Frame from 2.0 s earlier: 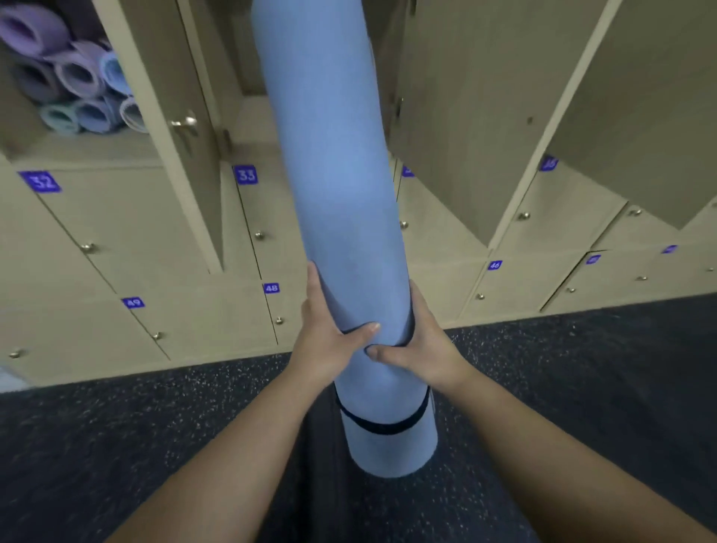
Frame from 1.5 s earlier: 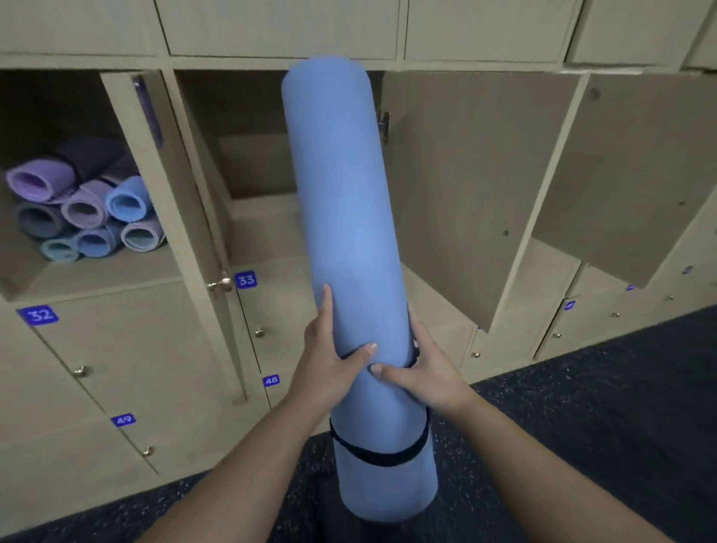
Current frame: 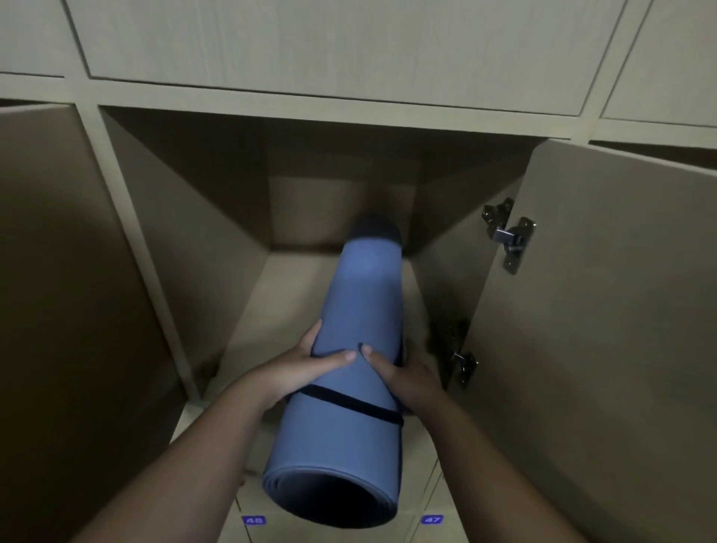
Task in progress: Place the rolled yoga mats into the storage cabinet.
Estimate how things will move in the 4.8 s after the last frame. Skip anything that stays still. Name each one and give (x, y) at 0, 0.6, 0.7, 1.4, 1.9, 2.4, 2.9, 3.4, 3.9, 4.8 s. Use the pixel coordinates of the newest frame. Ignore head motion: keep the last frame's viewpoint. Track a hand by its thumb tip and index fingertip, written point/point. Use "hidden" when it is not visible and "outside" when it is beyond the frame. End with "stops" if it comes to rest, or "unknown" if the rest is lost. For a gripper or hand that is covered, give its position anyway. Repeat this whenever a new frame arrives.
blue rolled yoga mat: (354, 341) (358, 285) (358, 281) (360, 265) (340, 260) (315, 252) (325, 249) (323, 271) stops
left hand: (362, 351)/(336, 314) (349, 302)/(331, 248) (350, 291)/(332, 242) (360, 350)/(335, 281) (328, 355)/(324, 302) (264, 378)/(275, 323) (297, 407)/(295, 358) outside/(310, 484) outside outside
right hand: (358, 346)/(377, 328) (359, 299)/(381, 267) (357, 291)/(379, 263) (355, 280)/(377, 257) (350, 293)/(367, 279) (371, 339)/(386, 322) (380, 405)/(387, 389) outside/(415, 527) outside outside

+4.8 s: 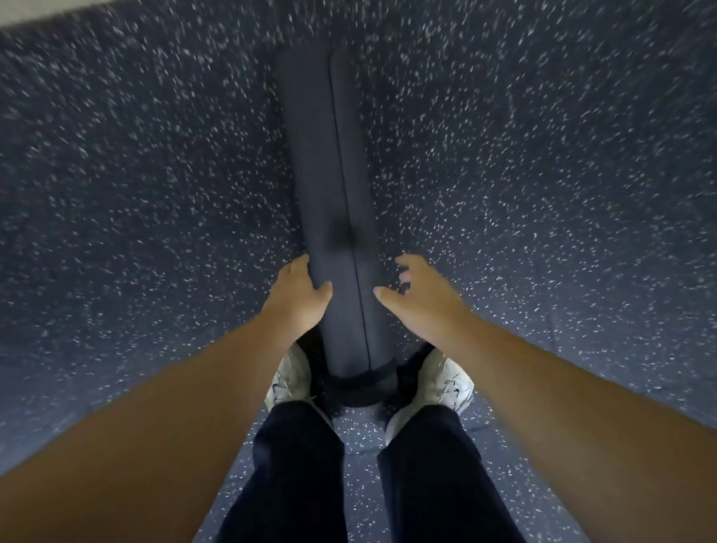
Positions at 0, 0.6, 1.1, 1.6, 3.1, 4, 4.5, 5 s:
black rolled yoga mat: (338, 224) (348, 212) hidden hidden hidden hidden hidden hidden
left hand: (341, 276)/(318, 257) (362, 245)/(314, 202) (421, 12)/outside unknown
right hand: (375, 282)/(396, 251) (346, 268)/(374, 218) (431, 51)/outside unknown

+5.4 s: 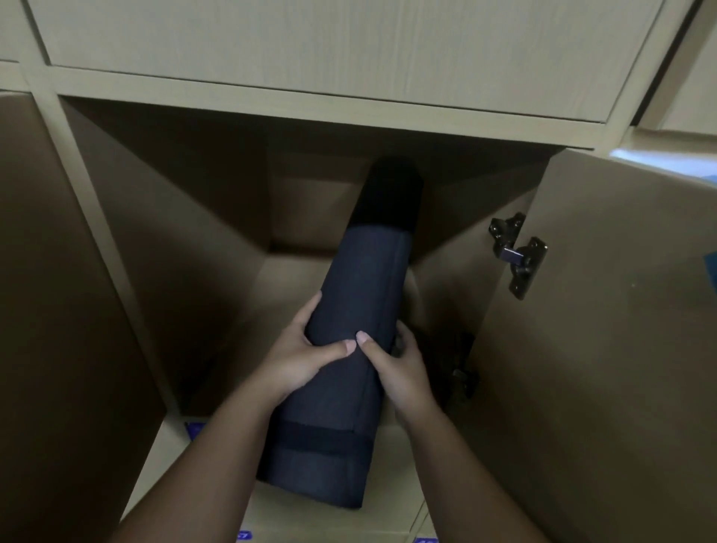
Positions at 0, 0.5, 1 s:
black rolled yoga mat: (354, 325) (347, 253) (314, 248)
left hand: (359, 343)/(326, 289) (340, 285)/(328, 229) (291, 317)/(293, 290)
right hand: (356, 335)/(384, 314) (349, 303)/(358, 288) (336, 306)/(342, 299)

